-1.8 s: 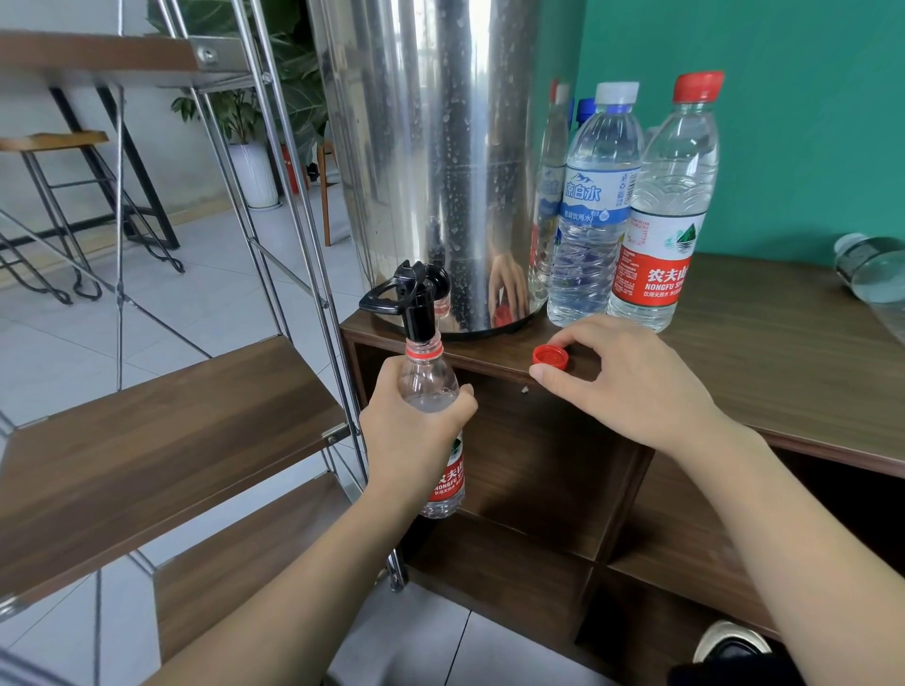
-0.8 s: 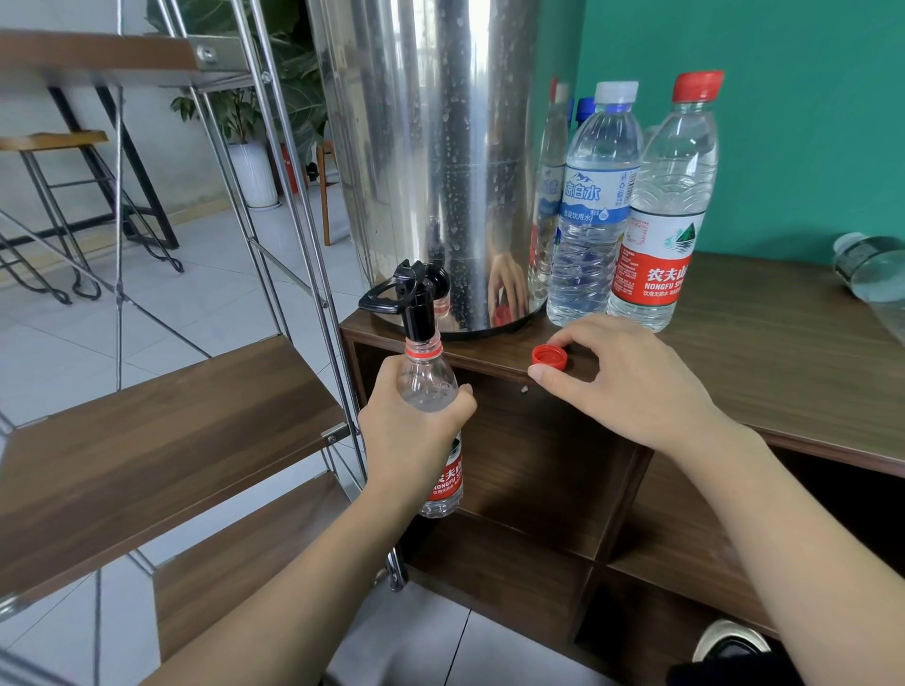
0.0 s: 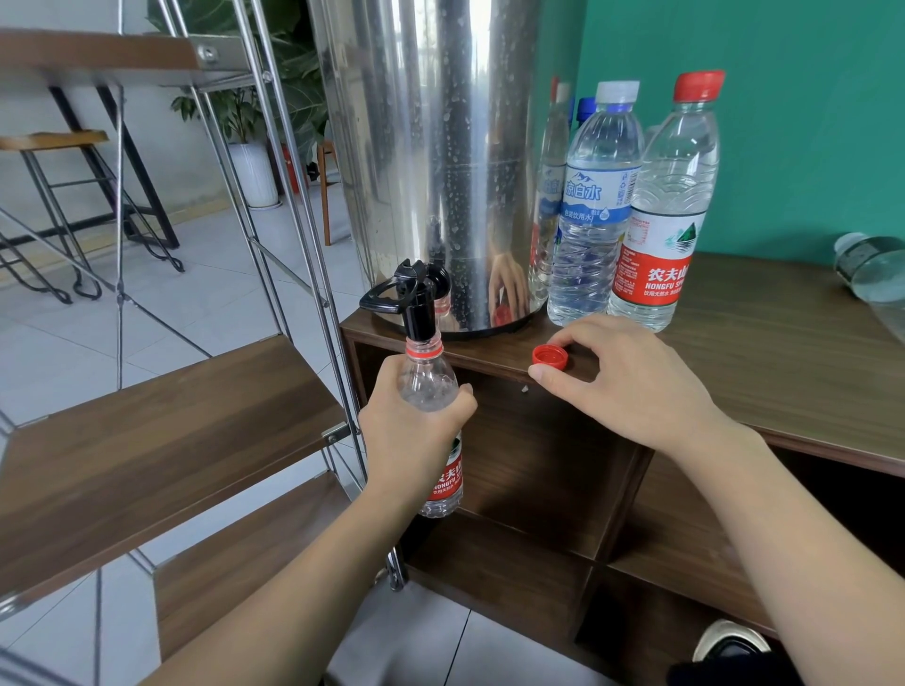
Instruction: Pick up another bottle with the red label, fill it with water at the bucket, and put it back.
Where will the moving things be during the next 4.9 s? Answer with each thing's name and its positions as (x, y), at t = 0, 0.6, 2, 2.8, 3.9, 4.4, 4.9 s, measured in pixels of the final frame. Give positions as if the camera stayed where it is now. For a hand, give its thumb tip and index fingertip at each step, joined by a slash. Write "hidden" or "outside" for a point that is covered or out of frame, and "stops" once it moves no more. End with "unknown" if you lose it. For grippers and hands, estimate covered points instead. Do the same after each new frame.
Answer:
clear bottle with red label: (433, 426) (432, 426) (433, 426) (432, 423) (432, 418) (431, 424) (428, 444)
red bottle cap: (549, 356) (548, 356) (549, 357) hidden (524, 349) (549, 353) (476, 372)
black tap lever: (383, 296) (383, 296) (383, 296) (383, 296) (408, 238) stops
left hand: (469, 386)/(436, 369) (469, 386)/(436, 371) (469, 386)/(437, 373) (468, 387)/(435, 364) (467, 387)/(435, 368) (469, 390)/(437, 374) (472, 417)/(440, 394)
right hand: (536, 366)/(547, 351) (536, 365)/(546, 350) (535, 365)/(545, 351) (432, 311)/(447, 274) (423, 216)/(422, 228) (513, 360)/(540, 341) (467, 400)/(457, 347)

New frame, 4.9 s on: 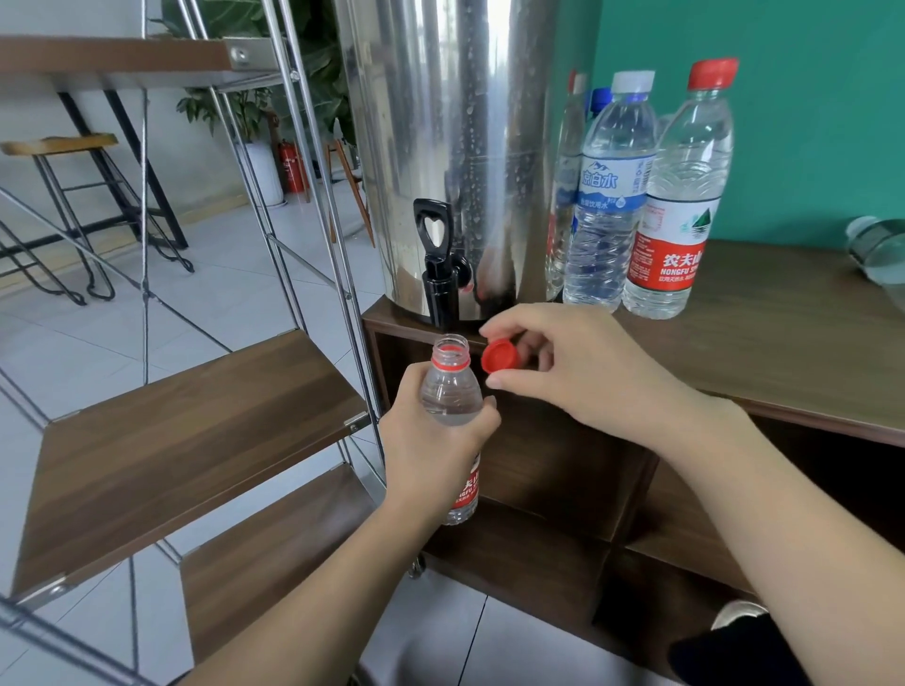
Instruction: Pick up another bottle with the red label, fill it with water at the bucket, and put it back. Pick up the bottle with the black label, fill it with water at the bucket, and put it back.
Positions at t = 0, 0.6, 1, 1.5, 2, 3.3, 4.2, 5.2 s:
clear bottle with red label: (452, 427) (482, 451) (498, 465) (518, 473) (560, 478) (780, 240) (746, 187) (746, 187)
red bottle cap: (499, 356) (510, 374) (531, 384) (561, 396) (624, 391) (838, 89) (782, 70) (782, 70)
clear bottle with black label: (885, 255) (885, 255) (885, 255) (885, 255) (885, 255) (885, 255) (885, 255) outside
translucent white bottle cap: (860, 228) (860, 228) (860, 228) (860, 228) (860, 228) (860, 228) (860, 228) (823, 238)
left hand: (495, 400)/(463, 379) (534, 440)/(507, 404) (552, 459)/(529, 418) (578, 473)/(557, 430) (635, 474)/(601, 430) (888, 260)/(822, 201) (704, 344)/(671, 324) (702, 350)/(669, 328)
right hand: (491, 383)/(480, 333) (498, 399)/(480, 364) (522, 413)/(503, 384) (569, 416)/(536, 381) (595, 403)/(659, 406) (821, 371)/(831, 339) (724, 287)/(731, 283) (885, 295)/(883, 278)

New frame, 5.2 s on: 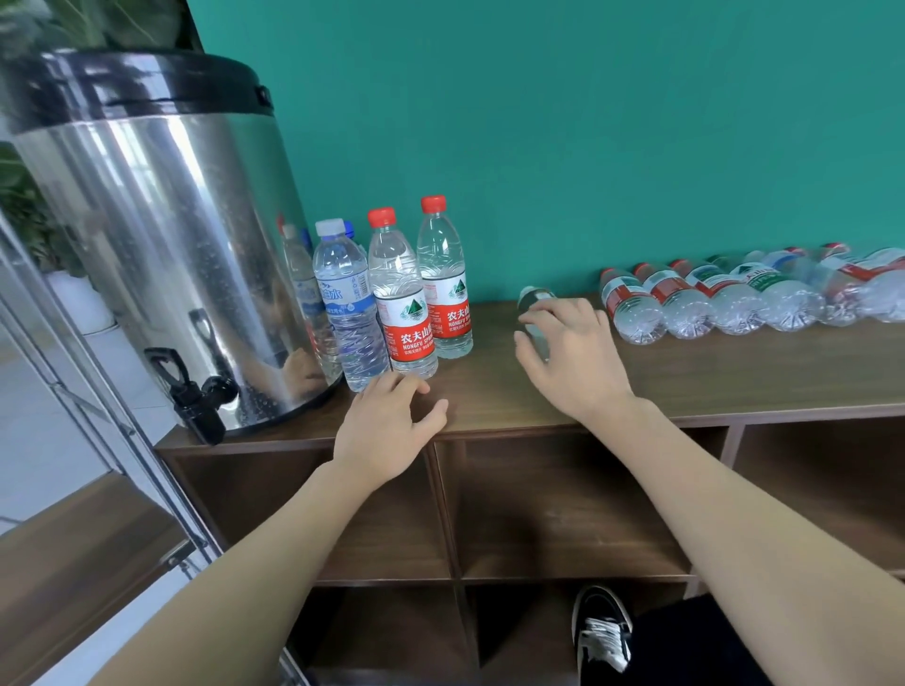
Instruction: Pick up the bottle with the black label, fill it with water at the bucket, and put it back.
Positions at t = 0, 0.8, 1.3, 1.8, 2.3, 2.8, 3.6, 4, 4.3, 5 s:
black tap lever: (168, 368) (168, 368) (168, 368) (168, 368) (168, 368) (168, 368) (168, 368) (168, 368) (168, 368) (163, 388)
clear bottle with black label: (539, 320) (500, 364) (445, 384) (344, 436) (297, 482) (239, 570) (254, 535) (261, 531) (259, 529) (259, 519)
translucent white bottle cap: (529, 293) (546, 317) (518, 335) (421, 369) (327, 422) (294, 450) (342, 403) (350, 411) hidden hidden
left hand: (440, 399)/(424, 387) (503, 378)/(475, 333) (427, 433)/(415, 377) (326, 494)/(294, 441) (314, 502)/(284, 453) (253, 563)/(293, 540) (286, 529)/(278, 487) (289, 509)/(250, 485) (286, 504)/(239, 480) (281, 490)/(241, 472)
right hand: (523, 337)/(529, 324) (532, 348)/(532, 346) (513, 334)/(543, 315) (393, 370)/(417, 374) (279, 421)/(317, 434) (254, 440)/(277, 456) (324, 420)/(318, 400) (317, 418)/(331, 394) (210, 376)/(219, 352) (152, 393)/(147, 379)

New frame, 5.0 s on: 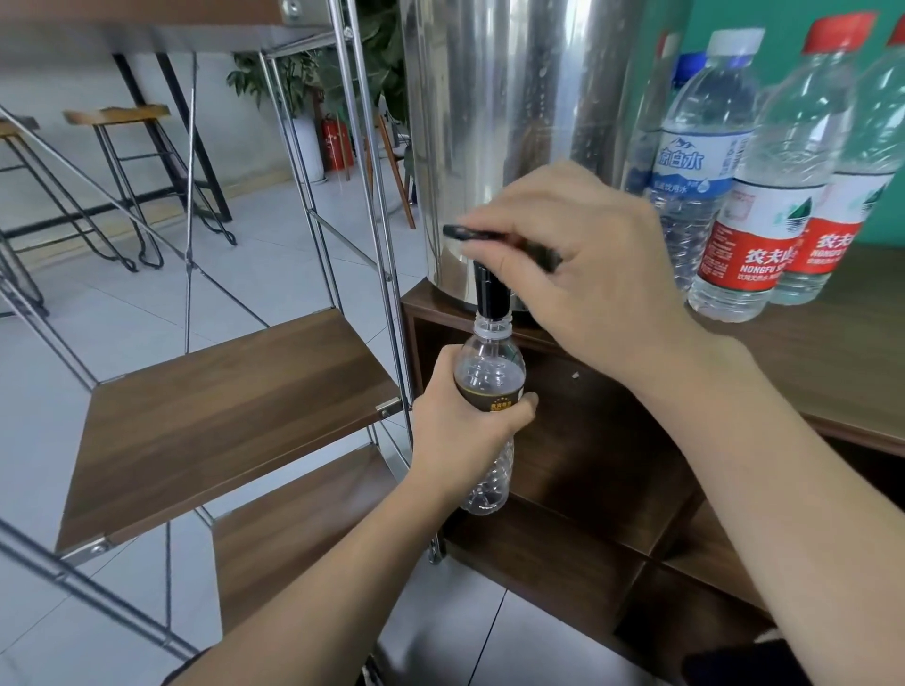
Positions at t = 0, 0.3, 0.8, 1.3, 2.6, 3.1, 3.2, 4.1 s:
black tap lever: (478, 235) (459, 266) stops
left hand: (534, 398)/(493, 360) (531, 394)/(485, 351) (531, 394)/(485, 338) stops
right hand: (475, 237)/(469, 216) (541, 249)/(537, 224) (610, 322)/(611, 304) (611, 333)/(627, 334) (608, 330)/(622, 327) stops

